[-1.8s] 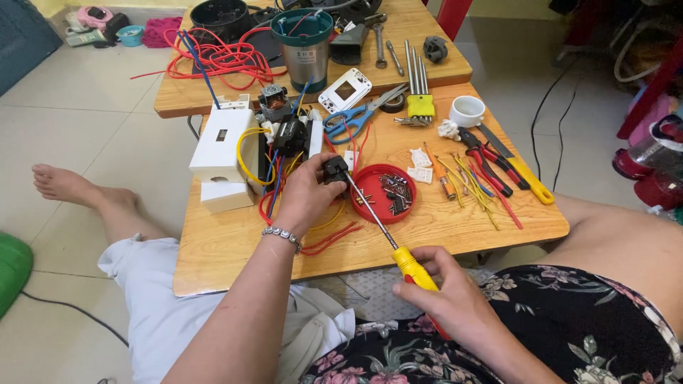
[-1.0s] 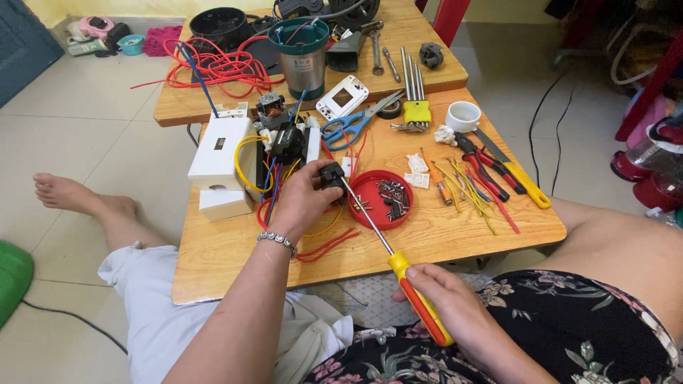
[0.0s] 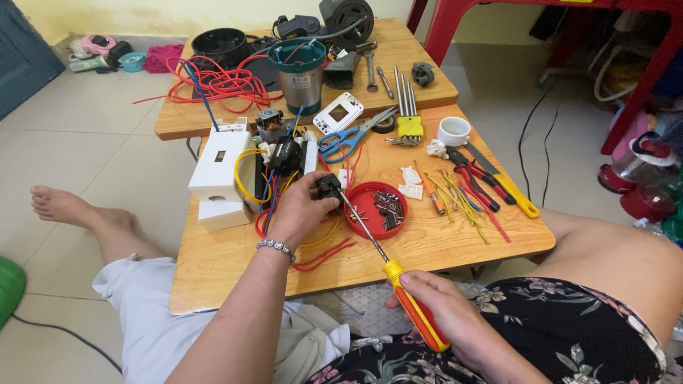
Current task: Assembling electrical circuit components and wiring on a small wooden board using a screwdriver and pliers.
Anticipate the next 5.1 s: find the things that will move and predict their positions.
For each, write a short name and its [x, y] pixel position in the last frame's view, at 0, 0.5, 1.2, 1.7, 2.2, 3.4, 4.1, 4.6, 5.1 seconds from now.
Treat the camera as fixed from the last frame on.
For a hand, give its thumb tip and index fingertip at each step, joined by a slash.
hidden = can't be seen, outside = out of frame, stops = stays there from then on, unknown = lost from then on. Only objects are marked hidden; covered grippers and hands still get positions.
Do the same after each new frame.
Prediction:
right hand: [406, 275]/[390, 287] [414, 272]/[391, 284] [399, 270]/[390, 283] [394, 270]/[381, 278] [397, 267]/[381, 280] [396, 255]/[373, 261] [379, 270]/[369, 266] [390, 256]/[367, 258] [394, 261]/[379, 270]

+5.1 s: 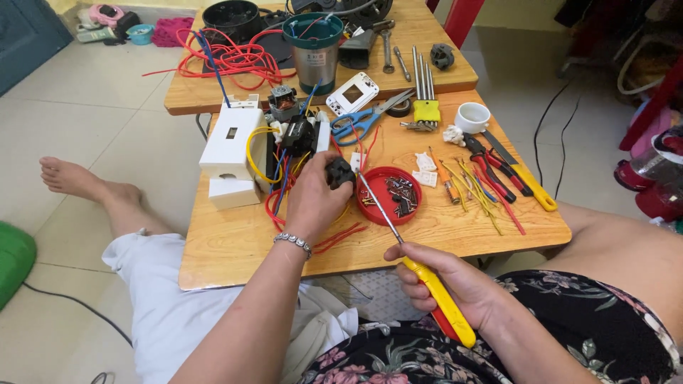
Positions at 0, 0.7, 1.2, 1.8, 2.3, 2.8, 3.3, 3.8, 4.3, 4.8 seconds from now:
large yellow and red screwdriver: [410, 258] [417, 253] [410, 254] [405, 261] [398, 262] [398, 261] [404, 260] [401, 263] stops
small black circuit breaker: [339, 173] [340, 154] [338, 173] [343, 180] stops
left hand: [344, 186]/[336, 159] [331, 160]/[331, 149] [351, 194]/[330, 166] [351, 201]/[337, 173] [348, 199]/[342, 172] [349, 201]/[342, 173] [353, 201]/[341, 169] [351, 201]/[344, 171] stops
right hand: [407, 249]/[391, 257] [413, 239]/[394, 244] [401, 270]/[386, 243] [398, 279]/[388, 253] [393, 280]/[388, 252] [392, 275]/[383, 253] [404, 257]/[384, 247] [390, 278]/[392, 258] [404, 260]/[390, 270] [407, 265]/[392, 275]

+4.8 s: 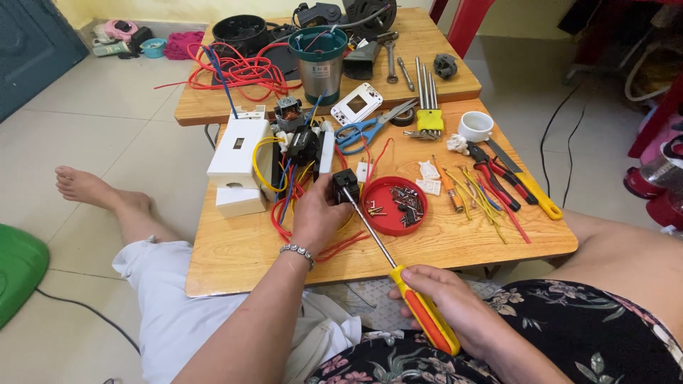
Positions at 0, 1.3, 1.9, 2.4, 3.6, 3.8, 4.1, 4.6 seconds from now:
large yellow and red screwdriver: [398, 272] [402, 272] [399, 273] [396, 272] [415, 268] stops
left hand: [349, 208]/[342, 182] [350, 207]/[342, 181] [348, 210]/[342, 180] [349, 207]/[342, 180] [353, 210]/[341, 166] [353, 211]/[344, 169] [360, 211]/[341, 176] [356, 211]/[343, 177]
right hand: [408, 273]/[394, 283] [399, 287]/[398, 283] [402, 280]/[395, 286] [405, 266]/[380, 285] [419, 257]/[399, 281] [421, 259]/[399, 282] [408, 288]/[398, 285] [417, 272]/[407, 280]

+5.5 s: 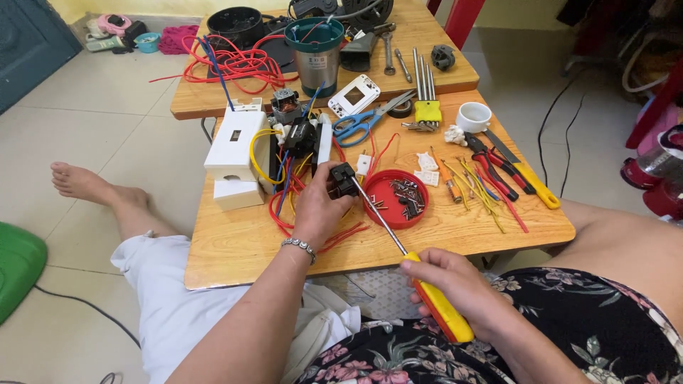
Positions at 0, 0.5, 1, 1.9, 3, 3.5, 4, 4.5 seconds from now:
right hand: [407, 267]/[411, 276] [402, 272]/[407, 275] [413, 255]/[395, 279] [405, 264]/[401, 272] [411, 257]/[393, 268] [409, 260]/[392, 282] [403, 265]/[394, 282] [406, 256]/[383, 276]

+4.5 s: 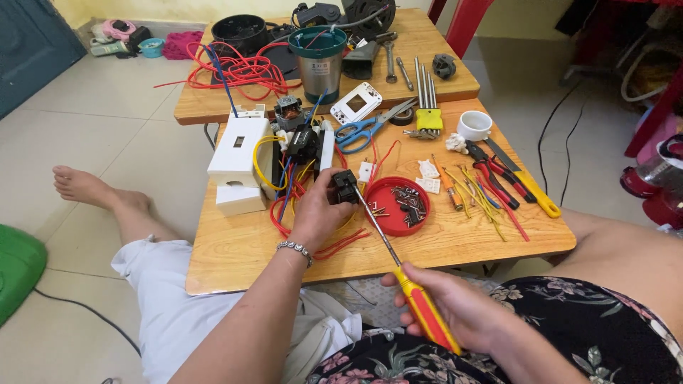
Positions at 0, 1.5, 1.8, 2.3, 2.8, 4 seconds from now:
large yellow and red screwdriver: [402, 271] [414, 270] [406, 272] [461, 227] [435, 195] [431, 198]
small black circuit breaker: [344, 187] [344, 183] [333, 186] [346, 187] [359, 181] [449, 155]
left hand: [353, 211]/[345, 175] [351, 208]/[347, 171] [343, 208]/[333, 174] [353, 177]/[333, 170] [365, 174]/[346, 164] [385, 167]/[386, 152]
right hand: [407, 265]/[384, 285] [424, 251]/[401, 276] [410, 253]/[389, 289] [444, 238]/[447, 240] [434, 217]/[444, 190] [455, 157]/[468, 162]

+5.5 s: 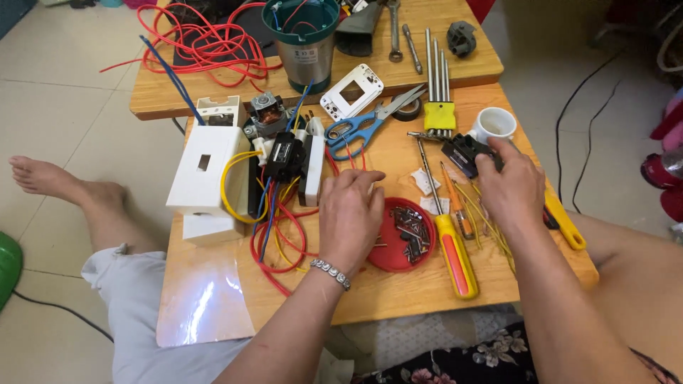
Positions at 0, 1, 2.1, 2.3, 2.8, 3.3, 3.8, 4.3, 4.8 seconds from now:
small black circuit breaker: [467, 155] [476, 166] stops
small white plastic clump: hidden [486, 142] [489, 221] stops
small orange tester screwdriver: [455, 199] [455, 199] [469, 210] [478, 196] [478, 188] [482, 181] [464, 203] stops
red and black pliers: [521, 188] [521, 188] [521, 188] [521, 188] [521, 188] [521, 188] [520, 186] [527, 187] [499, 198]
left hand: [379, 192]/[383, 177] [374, 200]/[379, 185] [365, 239]/[369, 219] [363, 239]/[366, 220] stops
right hand: [481, 158]/[491, 145] [515, 131]/[500, 141] [473, 231]/[485, 225] [496, 216]/[507, 217] [493, 218]/[502, 218] [502, 210]/[514, 208] [533, 217]/[544, 209] [541, 214]/[543, 214] [515, 235]/[524, 229]

